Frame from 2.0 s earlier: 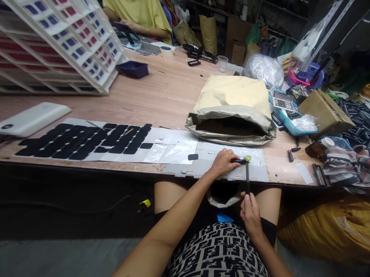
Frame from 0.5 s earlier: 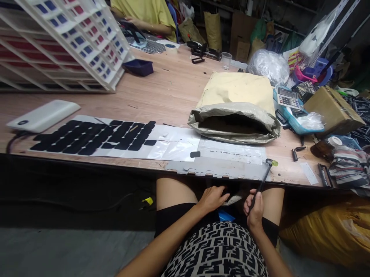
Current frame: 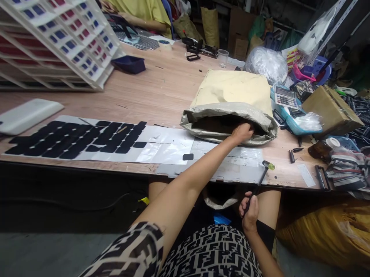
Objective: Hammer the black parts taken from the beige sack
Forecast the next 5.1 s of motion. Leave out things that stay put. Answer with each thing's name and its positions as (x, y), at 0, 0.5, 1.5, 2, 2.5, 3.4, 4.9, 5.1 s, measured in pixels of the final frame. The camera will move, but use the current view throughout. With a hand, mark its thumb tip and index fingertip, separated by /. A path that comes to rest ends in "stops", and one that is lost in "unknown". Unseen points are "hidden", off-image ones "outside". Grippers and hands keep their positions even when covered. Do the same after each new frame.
small mallet with yellow tip: (260, 184) (259, 184) (251, 180) (245, 178) (239, 178) (254, 182) stops
black plastic part: hidden hidden (240, 157) (239, 157) (235, 156) (236, 192) hidden hidden
left hand: (254, 132)/(254, 132) (255, 133)/(252, 131) (238, 159)/(238, 156) (238, 160)/(238, 156) (237, 160)/(238, 156) (233, 193)/(233, 192) (227, 136)/(224, 123) (221, 134)/(222, 122)
right hand: (254, 196)/(247, 196) (255, 196)/(246, 196) (248, 196)/(240, 199) (243, 194)/(235, 197) (239, 194)/(232, 198) (252, 193)/(243, 194) stops

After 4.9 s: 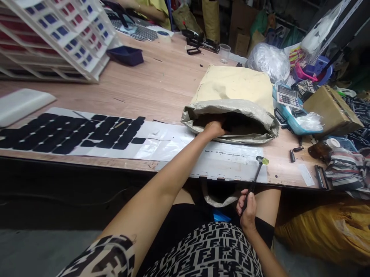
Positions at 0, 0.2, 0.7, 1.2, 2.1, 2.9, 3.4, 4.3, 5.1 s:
small mallet with yellow tip: (255, 180) (254, 180) (253, 181) (251, 181) (245, 179) (257, 183) (257, 182) (256, 182) (249, 180)
black plastic part: hidden hidden (243, 159) (244, 158) (241, 157) (232, 196) hidden hidden hidden
left hand: (228, 133)/(225, 120) (222, 132)/(223, 120) (246, 163)/(247, 158) (241, 161)/(242, 157) (242, 161)/(242, 157) (229, 196)/(229, 196) (239, 165)/(241, 166) (240, 163)/(241, 159) (240, 162)/(241, 158)

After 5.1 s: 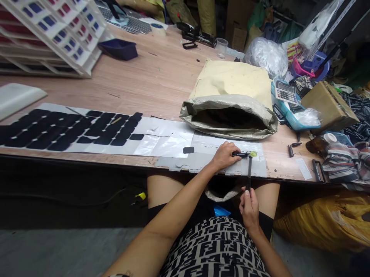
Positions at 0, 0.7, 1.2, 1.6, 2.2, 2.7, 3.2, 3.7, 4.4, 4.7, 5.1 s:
small mallet with yellow tip: (249, 175) (255, 175) (259, 177) (259, 177) (259, 177) (258, 177) (248, 174) (246, 173) (258, 175) stops
black plastic part: (239, 154) (240, 153) (232, 182) hidden hidden hidden hidden hidden hidden hidden hidden
black plastic part: hidden hidden hidden hidden hidden (241, 153) (239, 153) (238, 152) (237, 180) hidden hidden
left hand: (240, 158)/(241, 154) (240, 157)/(240, 153) (235, 183)/(234, 181) (235, 169)/(237, 167) (225, 126)/(229, 121) (238, 156)/(240, 153) (238, 156)/(240, 152) (238, 155)/(241, 152) (234, 181)/(235, 178) (228, 192)/(233, 187) (216, 117)/(212, 117)
right hand: (247, 189)/(242, 189) (252, 190)/(246, 188) (255, 190)/(248, 188) (255, 190)/(248, 189) (255, 190)/(248, 189) (255, 190)/(248, 189) (248, 190)/(241, 189) (245, 190)/(239, 188) (254, 188)/(247, 187) stops

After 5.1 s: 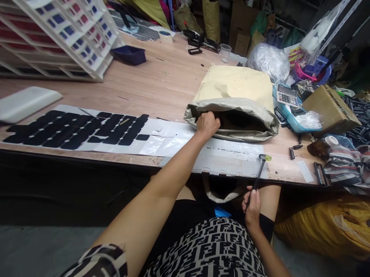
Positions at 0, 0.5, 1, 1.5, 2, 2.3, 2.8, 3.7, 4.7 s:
small mallet with yellow tip: (258, 176) (258, 176) (258, 177) (249, 176) (247, 176) (258, 177) (259, 178) (258, 177) (249, 175)
black plastic part: hidden (223, 122) (243, 156) (240, 155) (239, 154) (241, 155) (229, 192) hidden hidden
left hand: (219, 119)/(214, 119) (226, 125)/(224, 124) (239, 158)/(239, 155) (238, 158)/(239, 156) (238, 157)/(239, 155) (239, 157)/(239, 155) (227, 193)/(227, 191) (223, 125)/(217, 126) (240, 157)/(240, 154)
right hand: (254, 189)/(248, 189) (255, 190)/(248, 189) (254, 191)/(247, 190) (249, 192)/(242, 190) (246, 192)/(240, 190) (256, 191)/(249, 189) (255, 191)/(248, 190) (255, 191)/(248, 190) (249, 191)/(242, 190)

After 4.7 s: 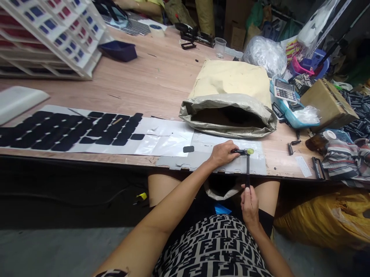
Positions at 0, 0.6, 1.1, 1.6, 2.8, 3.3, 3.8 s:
small mallet with yellow tip: (248, 172) (254, 171) (260, 173) (259, 173) (259, 173) (253, 169) (245, 169)
black plastic part: (239, 152) (241, 151) (242, 165) hidden hidden hidden hidden
left hand: (238, 153)/(238, 151) (238, 154)/(239, 150) (240, 169)/(239, 167) (225, 196)/(228, 192) (241, 152)/(240, 149) stops
right hand: (248, 187)/(241, 187) (252, 186)/(246, 185) (256, 186)/(249, 186) (255, 186)/(249, 186) (256, 186)/(249, 187) (251, 186)/(245, 185) (246, 185)/(240, 185)

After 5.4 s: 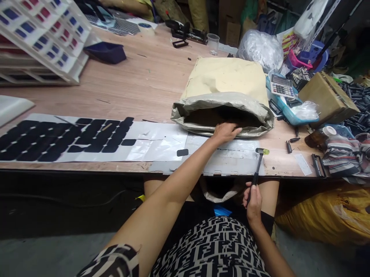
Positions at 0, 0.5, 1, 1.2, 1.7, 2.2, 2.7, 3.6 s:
small mallet with yellow tip: (257, 171) (257, 170) (257, 171) (257, 171) (256, 171) (248, 171) (251, 170) (256, 172)
left hand: (241, 131)/(238, 130) (236, 116)/(233, 112) (230, 123)/(227, 118) (240, 151)/(240, 146) (236, 153)/(237, 150) (236, 153)/(237, 150) (236, 153)/(238, 151) (224, 195)/(226, 188)
right hand: (254, 185)/(247, 185) (254, 185)/(247, 185) (253, 185)/(247, 185) (253, 185)/(247, 185) (254, 186)/(247, 186) (247, 187)/(241, 188) (248, 186)/(242, 186) (253, 186)/(246, 187)

